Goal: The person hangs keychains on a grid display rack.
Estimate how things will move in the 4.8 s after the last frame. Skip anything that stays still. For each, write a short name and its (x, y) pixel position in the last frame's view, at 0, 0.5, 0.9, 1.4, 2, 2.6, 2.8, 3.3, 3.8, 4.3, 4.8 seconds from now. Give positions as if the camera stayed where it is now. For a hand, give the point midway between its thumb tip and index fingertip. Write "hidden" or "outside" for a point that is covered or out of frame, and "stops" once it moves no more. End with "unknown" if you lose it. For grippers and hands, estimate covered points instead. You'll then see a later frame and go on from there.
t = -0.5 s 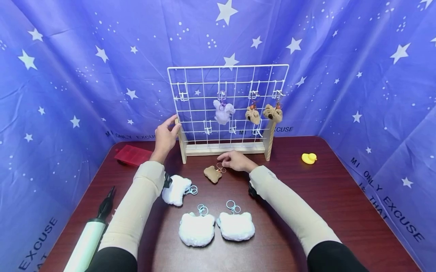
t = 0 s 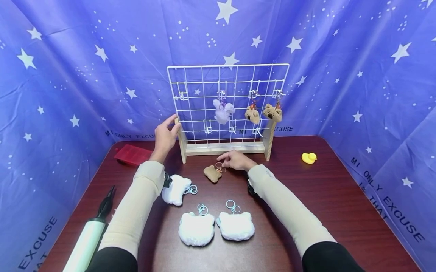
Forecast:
brown plush keychain: (213, 175) (212, 175) (213, 174) (212, 174) (213, 174) (212, 174) (211, 175) (214, 171) (212, 165) (212, 158) (207, 149)
right hand: (223, 163) (222, 165) (223, 165) (221, 168) (223, 167) (219, 163) (218, 161) (217, 157) (214, 149) (215, 143) (209, 132)

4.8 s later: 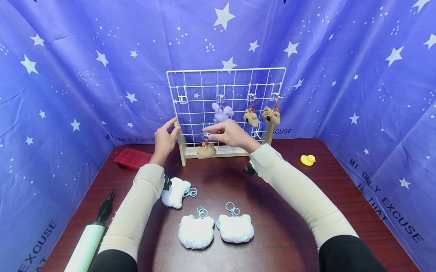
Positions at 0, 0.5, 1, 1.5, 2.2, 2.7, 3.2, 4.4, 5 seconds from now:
brown plush keychain: (206, 151) (202, 139) (197, 131) (188, 127) (183, 122) stops
left hand: (181, 121) (181, 121) (181, 121) (180, 121) (180, 121) (180, 121) (180, 121) (194, 178) (196, 191)
right hand: (208, 134) (203, 122) (198, 112) (189, 106) (185, 101) (190, 104) (201, 117) (254, 147) (273, 145)

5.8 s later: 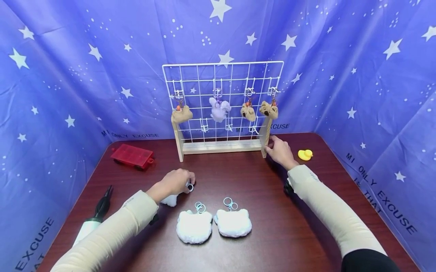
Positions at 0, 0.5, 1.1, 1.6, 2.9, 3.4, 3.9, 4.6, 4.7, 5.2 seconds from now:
white plush cat keychain: (170, 196) (167, 196) (170, 189) (181, 182) (201, 165) (201, 158) (203, 151) (205, 149) stops
left hand: (193, 190) (190, 187) (187, 178) (192, 167) (205, 150) (206, 142) (207, 135) stops

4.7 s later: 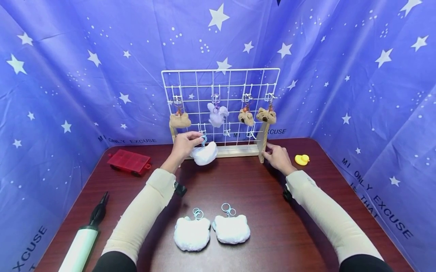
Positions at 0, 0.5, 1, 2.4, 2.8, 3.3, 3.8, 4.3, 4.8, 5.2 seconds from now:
left hand: (206, 137) (204, 137) (198, 142) (202, 209) (202, 215) (201, 216) (199, 214) (200, 211) (199, 205) (199, 200)

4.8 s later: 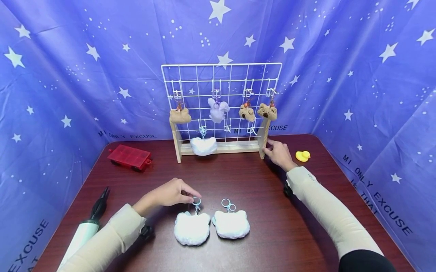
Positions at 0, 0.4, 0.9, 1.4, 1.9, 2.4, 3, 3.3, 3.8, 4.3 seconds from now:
white plush cat keychain: (192, 228) (194, 222) (196, 211) (202, 197) (209, 185) (219, 172) (224, 164) (226, 161) (229, 154) (228, 151)
left hand: (199, 201) (199, 196) (201, 188) (205, 179) (212, 169) (222, 156) (229, 147) (231, 144) (234, 137) (233, 134)

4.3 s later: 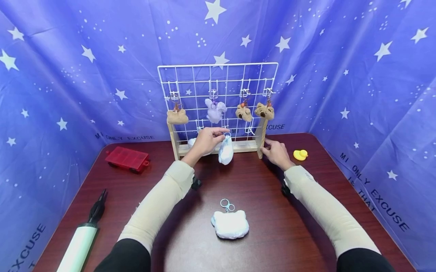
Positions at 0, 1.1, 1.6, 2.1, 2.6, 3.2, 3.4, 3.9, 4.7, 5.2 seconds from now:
left hand: (230, 134) (227, 134) (222, 144) (222, 158) (227, 182) (227, 201) (228, 202) (227, 204) (227, 202) (230, 199)

